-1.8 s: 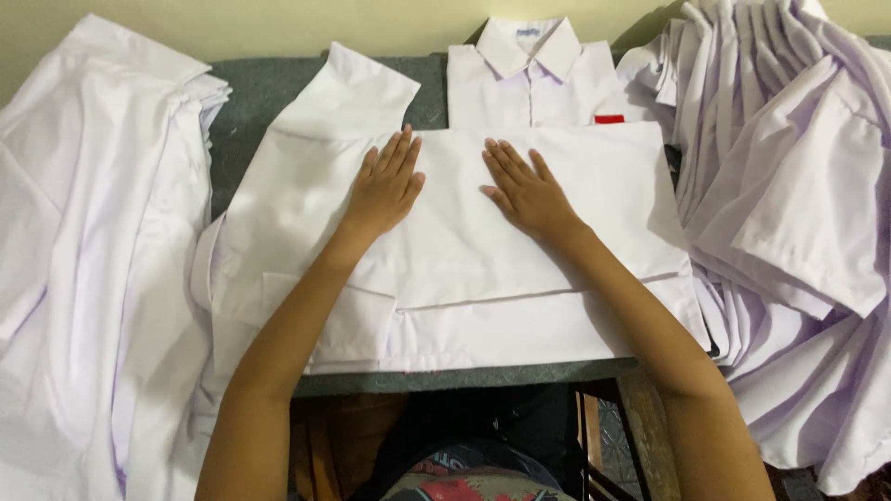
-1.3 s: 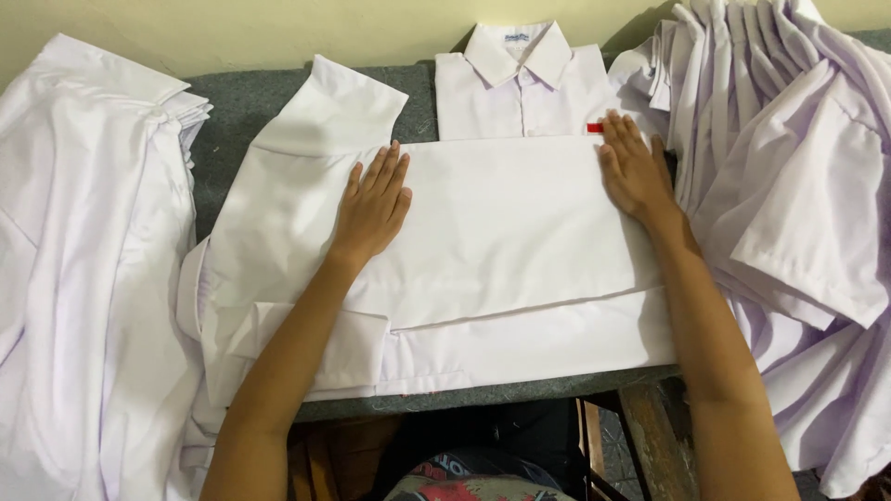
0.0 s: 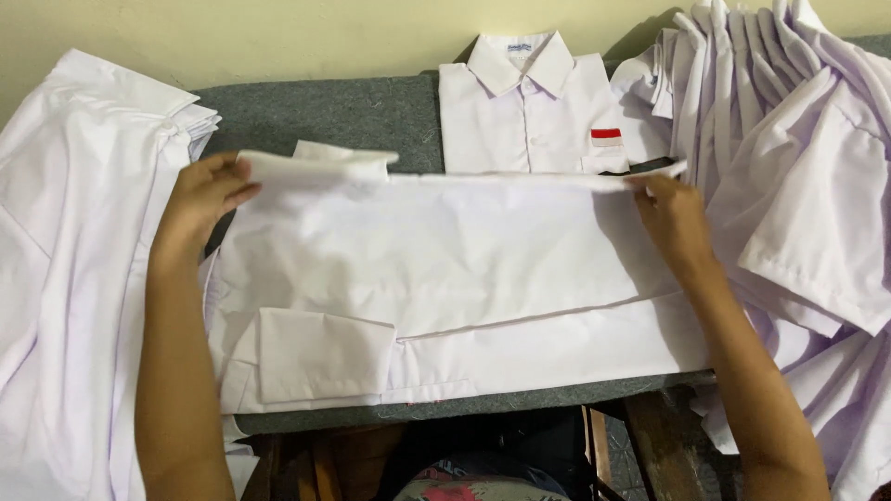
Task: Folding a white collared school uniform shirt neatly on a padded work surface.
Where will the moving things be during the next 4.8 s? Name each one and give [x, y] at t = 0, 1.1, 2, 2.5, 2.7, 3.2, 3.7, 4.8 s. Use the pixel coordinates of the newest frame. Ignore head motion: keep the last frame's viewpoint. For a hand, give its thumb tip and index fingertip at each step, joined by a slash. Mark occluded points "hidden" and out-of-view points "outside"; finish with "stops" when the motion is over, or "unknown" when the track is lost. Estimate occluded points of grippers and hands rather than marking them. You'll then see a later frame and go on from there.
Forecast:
white short-sleeved uniform shirt: [459, 278] [462, 293] [455, 298] [458, 297] [456, 297] [453, 297] [454, 297] [445, 303]
left hand: [248, 164]/[252, 160] [263, 246]/[260, 262] [268, 266]/[260, 242] [294, 236]/[283, 235] [266, 307]/[297, 298] [225, 230]/[240, 236] [244, 222]/[220, 198] [225, 311]/[223, 309]
right hand: [640, 192]/[628, 180] [636, 251]/[643, 240] [655, 262]/[651, 253] [582, 261]/[579, 246] [587, 263]/[584, 248] [586, 268]/[577, 250] [588, 264]/[584, 252] [501, 315]/[496, 310]

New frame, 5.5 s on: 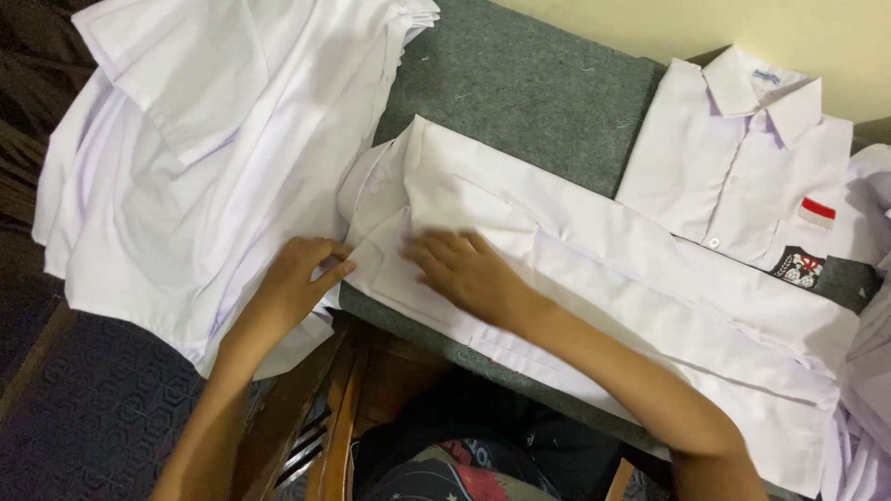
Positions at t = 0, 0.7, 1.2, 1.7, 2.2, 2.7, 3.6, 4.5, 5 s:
white short-sleeved uniform shirt: [582, 295] [576, 293] [579, 289] [576, 291] [587, 292] [587, 294] [571, 290] [568, 294] [561, 291]
left hand: [355, 262]/[351, 256] [345, 259]/[334, 261] [355, 242]/[340, 272] [382, 213]/[343, 186] [411, 208]/[440, 177] [485, 177]/[506, 174] [528, 171]/[522, 151] [658, 292]/[664, 246] [674, 268]/[700, 247]
right hand: [415, 278]/[405, 252] [391, 230]/[400, 209] [376, 314]/[367, 261] [402, 330]/[388, 290] [475, 305]/[439, 280] [603, 252]/[593, 233] [702, 256]/[724, 251] [711, 273]/[703, 274] [702, 281]/[711, 273]

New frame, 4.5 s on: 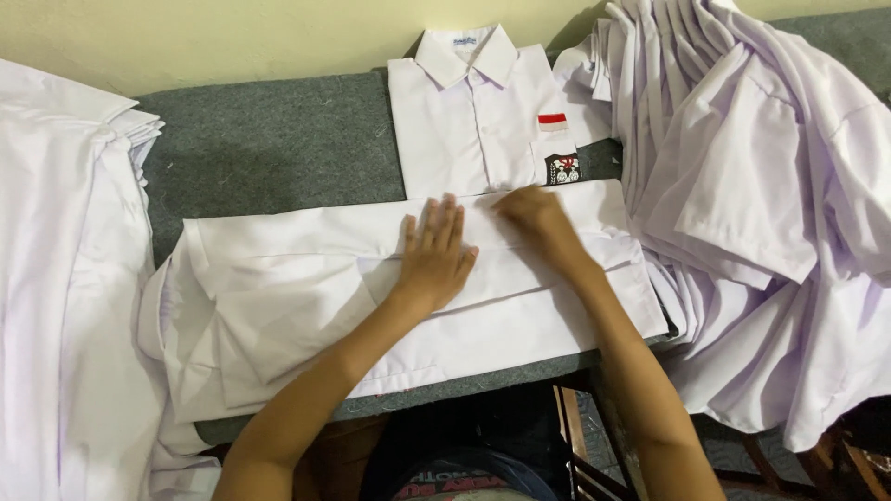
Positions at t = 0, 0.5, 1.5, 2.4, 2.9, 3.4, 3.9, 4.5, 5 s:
left hand: [475, 249]/[461, 210] [474, 223]/[483, 195] [487, 238]/[495, 217] [487, 236]/[484, 234] [486, 236]/[484, 233] [487, 236]/[485, 233] [489, 245]/[491, 242] [475, 235]/[474, 196] [477, 235]/[475, 196]
right hand: [497, 212]/[491, 216] [505, 219]/[507, 209] [573, 166]/[578, 150] [502, 241]/[500, 233] [504, 236]/[504, 227] [513, 219]/[515, 216] [582, 159]/[588, 132] [517, 224]/[520, 197] [569, 209]/[587, 183]

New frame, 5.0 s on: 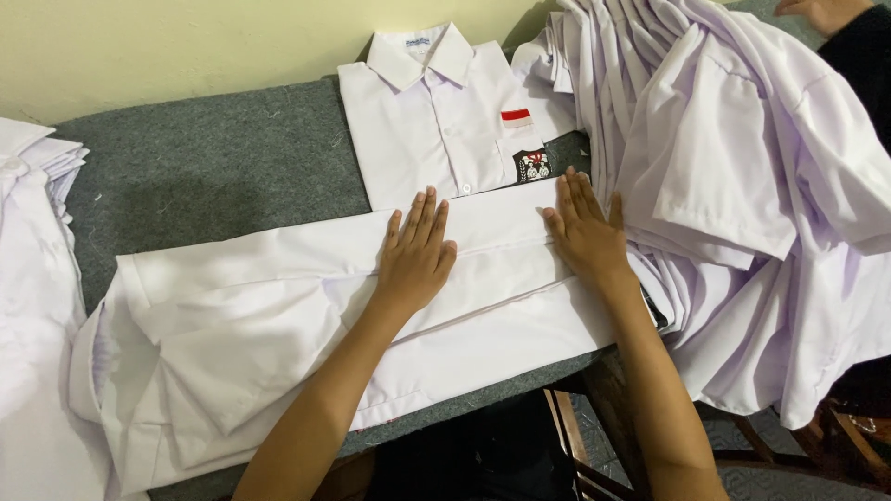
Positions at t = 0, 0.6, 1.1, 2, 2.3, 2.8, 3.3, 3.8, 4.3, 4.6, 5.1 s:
white short-sleeved uniform shirt: [373, 312] [373, 311] [373, 310] [373, 308] [377, 309] [377, 310] [388, 306] [391, 304] [396, 301] stops
left hand: [452, 244]/[445, 203] [452, 243]/[449, 205] [463, 252]/[469, 218] [459, 254]/[462, 219] [457, 251]/[438, 212] [458, 250]/[433, 210] [419, 254]/[409, 212] [337, 256]/[316, 223] [255, 253]/[227, 222] [233, 247]/[206, 215] [232, 281]/[203, 249]
right hand: [545, 209]/[560, 181] [480, 251]/[475, 213] [535, 219]/[544, 188] [461, 249]/[460, 210] [486, 232]/[499, 202] [542, 208]/[566, 184] [424, 263]/[408, 219] [409, 261]/[402, 226] [422, 255]/[424, 221] [426, 255]/[426, 219] [261, 282]/[250, 246]

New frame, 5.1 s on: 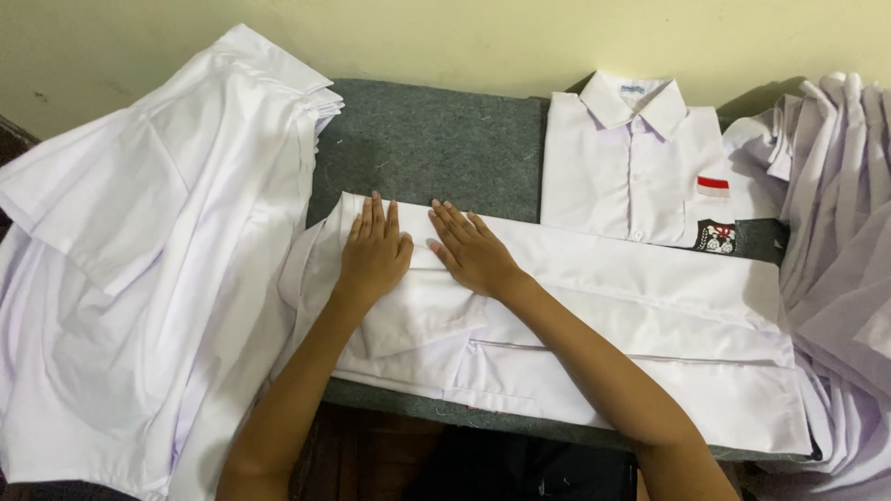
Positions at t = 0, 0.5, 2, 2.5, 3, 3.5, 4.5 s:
left hand: [406, 238]/[393, 205] [377, 225]/[351, 200] [385, 225]/[357, 199] stops
right hand: [431, 247]/[430, 216] [453, 247]/[443, 224] [433, 333]/[417, 317] [425, 338]/[427, 330] [437, 384]/[429, 364] [468, 342]/[468, 337] [489, 319]/[450, 309]

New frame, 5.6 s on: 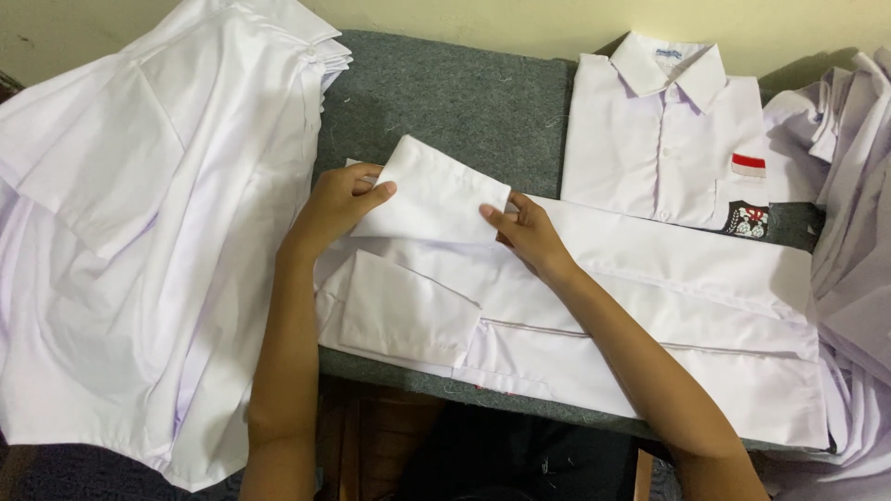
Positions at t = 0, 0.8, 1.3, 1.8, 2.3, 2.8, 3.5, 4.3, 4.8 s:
left hand: [391, 187]/[389, 176] [380, 216]/[370, 193] [446, 225]/[423, 186] [438, 222]/[402, 185] [444, 223]/[403, 185] unknown
right hand: [489, 215]/[495, 206] [489, 223]/[502, 203] [453, 248]/[446, 214] [462, 251]/[461, 213] [558, 262]/[558, 226] [726, 272]/[735, 241] [526, 358]/[520, 310] [704, 336]/[711, 290] [618, 369]/[618, 317]

